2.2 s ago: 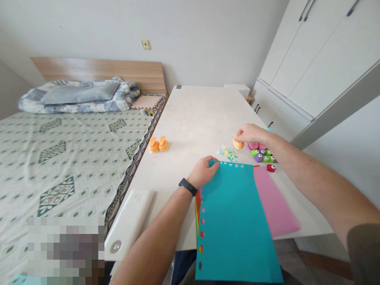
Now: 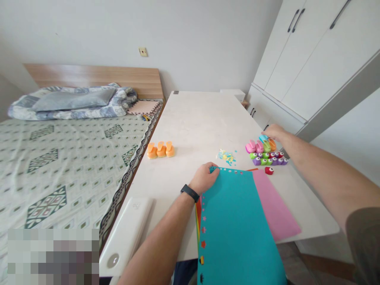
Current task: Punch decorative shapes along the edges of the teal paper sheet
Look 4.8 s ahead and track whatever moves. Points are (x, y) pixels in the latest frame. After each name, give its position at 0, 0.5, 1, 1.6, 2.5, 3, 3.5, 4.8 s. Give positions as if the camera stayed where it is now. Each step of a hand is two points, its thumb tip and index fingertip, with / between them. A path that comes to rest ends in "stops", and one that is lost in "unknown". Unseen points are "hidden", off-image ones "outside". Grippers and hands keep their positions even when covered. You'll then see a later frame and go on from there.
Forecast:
teal paper sheet: (236, 221) (238, 224) (235, 215) (235, 214) (236, 212) stops
light blue craft punch: (260, 141) (257, 145) (253, 151) (256, 154) (254, 153) (252, 159) (251, 159) (248, 158)
left hand: (218, 170)/(220, 171) (219, 169)/(220, 170) (218, 164)/(217, 166) stops

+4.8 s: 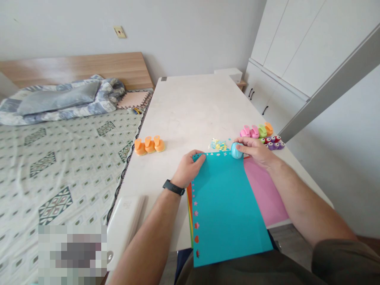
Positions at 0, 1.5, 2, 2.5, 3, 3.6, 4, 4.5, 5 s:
teal paper sheet: (226, 202) (229, 215) (228, 221) (227, 221) (227, 219) (227, 213) (227, 214) (228, 211) (228, 209)
light blue craft punch: (236, 150) (175, 142) (167, 143) (164, 140) (166, 139) stops
orange craft punch: (269, 128) (269, 128) (269, 128) (269, 128) (269, 128) (269, 128) (269, 128) (269, 128) (275, 115)
left hand: (207, 156)/(206, 157) (208, 160)/(210, 160) (209, 163)/(212, 157) (207, 162)/(211, 151) (207, 163)/(211, 151) (207, 161)/(210, 160) stops
right hand: (235, 147)/(233, 144) (165, 134)/(178, 135) (156, 137)/(168, 137) (160, 151)/(162, 136) (166, 147)/(166, 135) (172, 137)/(175, 121) (245, 115)/(251, 108) (265, 129)/(268, 129) (270, 116)/(278, 115)

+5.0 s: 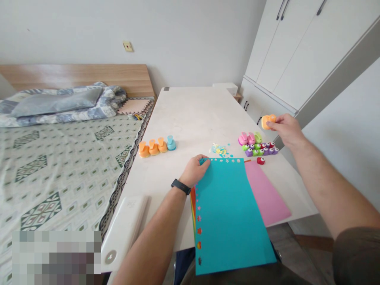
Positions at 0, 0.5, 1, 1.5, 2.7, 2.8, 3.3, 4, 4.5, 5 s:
teal paper sheet: (229, 208) (229, 194) (231, 191) (233, 192) (237, 203) stops
orange craft punch: (268, 122) (249, 139) (245, 141) (240, 144) (222, 154) (223, 154) (220, 153) (220, 153) stops
left hand: (211, 161)/(211, 162) (205, 153)/(204, 154) (205, 152)/(204, 154) (209, 153)/(207, 155) (215, 163)/(211, 168) stops
right hand: (265, 124)/(271, 122) (247, 137)/(247, 134) (246, 139)/(243, 141) (241, 144)/(240, 143) (217, 157)/(216, 152) (218, 155)/(216, 152) (219, 154)/(215, 150) (218, 156)/(216, 150) stops

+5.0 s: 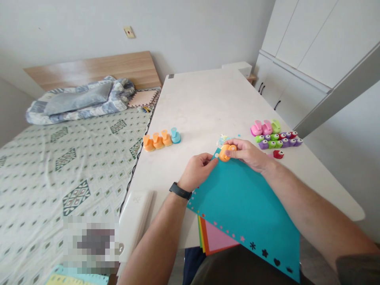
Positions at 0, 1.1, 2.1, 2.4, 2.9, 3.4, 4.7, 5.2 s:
orange craft punch: (226, 153) (227, 153) (232, 140) (233, 138) (239, 138) (238, 138) (194, 138) (148, 159)
left hand: (221, 160)/(217, 165) (221, 160)/(218, 165) (219, 160)/(216, 166) (219, 160)/(216, 167) (220, 161)/(217, 168) (222, 164)/(219, 171) (221, 168)/(216, 175) unknown
right hand: (225, 153)/(223, 147) (224, 153)/(223, 147) (236, 133)/(231, 138) (240, 129)/(232, 136) (244, 127)/(232, 141) (243, 127)/(235, 139) (187, 138)/(194, 131) (142, 158)/(150, 159)

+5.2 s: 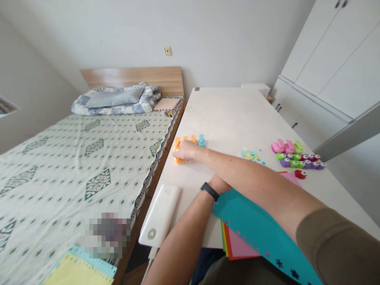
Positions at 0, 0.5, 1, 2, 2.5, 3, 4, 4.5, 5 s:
teal paper sheet: (272, 219) (270, 221) (268, 222) (275, 222) (276, 221) (277, 220) (270, 204) stops
lime green craft punch: (298, 147) (298, 147) (298, 147) (298, 147) (298, 147) (290, 149) (263, 153) (263, 153) (259, 154)
right hand: (175, 155)/(181, 157) (183, 140)/(186, 139) (202, 145)/(201, 137) (208, 141)/(212, 128) (289, 135)/(292, 131) unknown

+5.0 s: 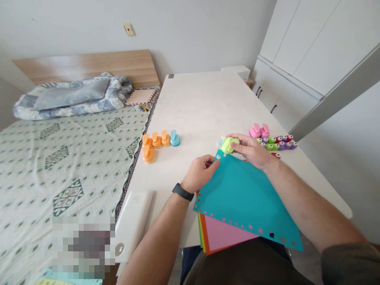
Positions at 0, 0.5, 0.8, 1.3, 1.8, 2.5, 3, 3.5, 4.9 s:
lime green craft punch: (229, 145) (221, 147) (220, 148) (221, 147) (219, 150) (220, 151) (223, 143) (225, 143) (233, 143)
right hand: (231, 145)/(226, 138) (225, 144)/(220, 140) (225, 143)/(220, 140) (226, 142)/(222, 141) (224, 145)/(222, 144) (223, 144)/(221, 144) (231, 135)/(227, 138) (233, 137)/(229, 138) (234, 143)/(228, 139)

